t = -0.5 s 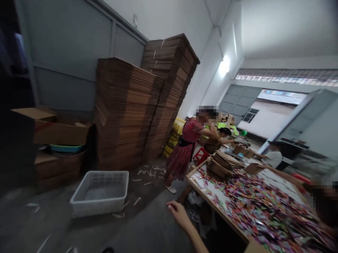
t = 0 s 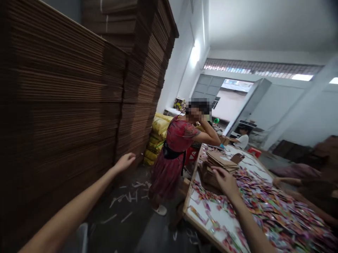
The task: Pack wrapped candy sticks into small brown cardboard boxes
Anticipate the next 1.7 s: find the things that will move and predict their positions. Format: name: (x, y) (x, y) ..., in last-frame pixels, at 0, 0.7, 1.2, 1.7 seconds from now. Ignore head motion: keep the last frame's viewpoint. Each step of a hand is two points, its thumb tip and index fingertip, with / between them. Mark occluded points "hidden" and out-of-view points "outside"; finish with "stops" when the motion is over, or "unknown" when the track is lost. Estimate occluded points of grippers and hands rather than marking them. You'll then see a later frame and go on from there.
black head-mounted camera headset: (200, 107) (191, 112) (197, 113) (191, 111)
left hand: (135, 159)/(136, 159) (186, 106)/(185, 107) (189, 104)/(186, 106) (185, 104)/(186, 106)
right hand: (212, 170)/(210, 169) (190, 109)/(195, 108) (196, 107)/(201, 109) (184, 109)/(184, 105)

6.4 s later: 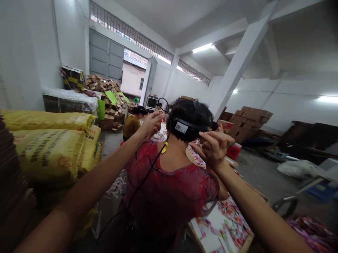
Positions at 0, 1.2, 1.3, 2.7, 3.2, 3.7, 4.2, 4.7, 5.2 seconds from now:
black head-mounted camera headset: (189, 129) (185, 128) (185, 128) (186, 130) (183, 127) (182, 126) (186, 125) stops
right hand: (193, 141)/(201, 134) (217, 151)/(223, 146) (218, 151)/(224, 146) (216, 121)/(207, 127) (204, 115)/(199, 118) (205, 117)/(199, 120) (220, 125)/(216, 122) (228, 133)/(221, 130) (221, 135)/(214, 133)

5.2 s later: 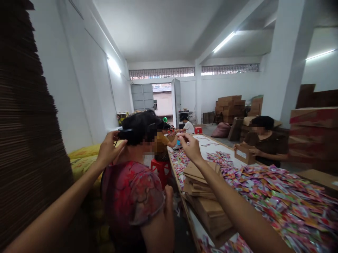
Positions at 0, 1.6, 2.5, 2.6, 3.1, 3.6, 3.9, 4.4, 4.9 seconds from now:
black head-mounted camera headset: (135, 133) (149, 135) (147, 133) (146, 134) (147, 133) (147, 132) (147, 132) (145, 132) (147, 134)
right hand: (180, 137)/(177, 137) (151, 135)/(151, 133) (146, 136)/(147, 133) (146, 135)/(147, 133) (146, 135)/(147, 132) (147, 134)/(148, 132) (147, 134)/(147, 132) (145, 137)/(143, 131) (156, 127)/(170, 123)

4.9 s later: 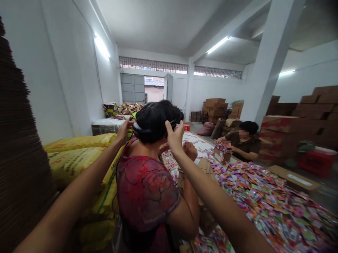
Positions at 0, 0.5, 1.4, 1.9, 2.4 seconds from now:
left hand: (130, 119)/(135, 124) (139, 115)/(145, 116) (139, 117)/(146, 116) (140, 116)/(148, 117) (135, 118)/(143, 115)
right hand: (168, 123)/(180, 120) (165, 117)/(169, 112) (163, 121)/(173, 116) (160, 121)/(176, 117) (164, 122)/(171, 116)

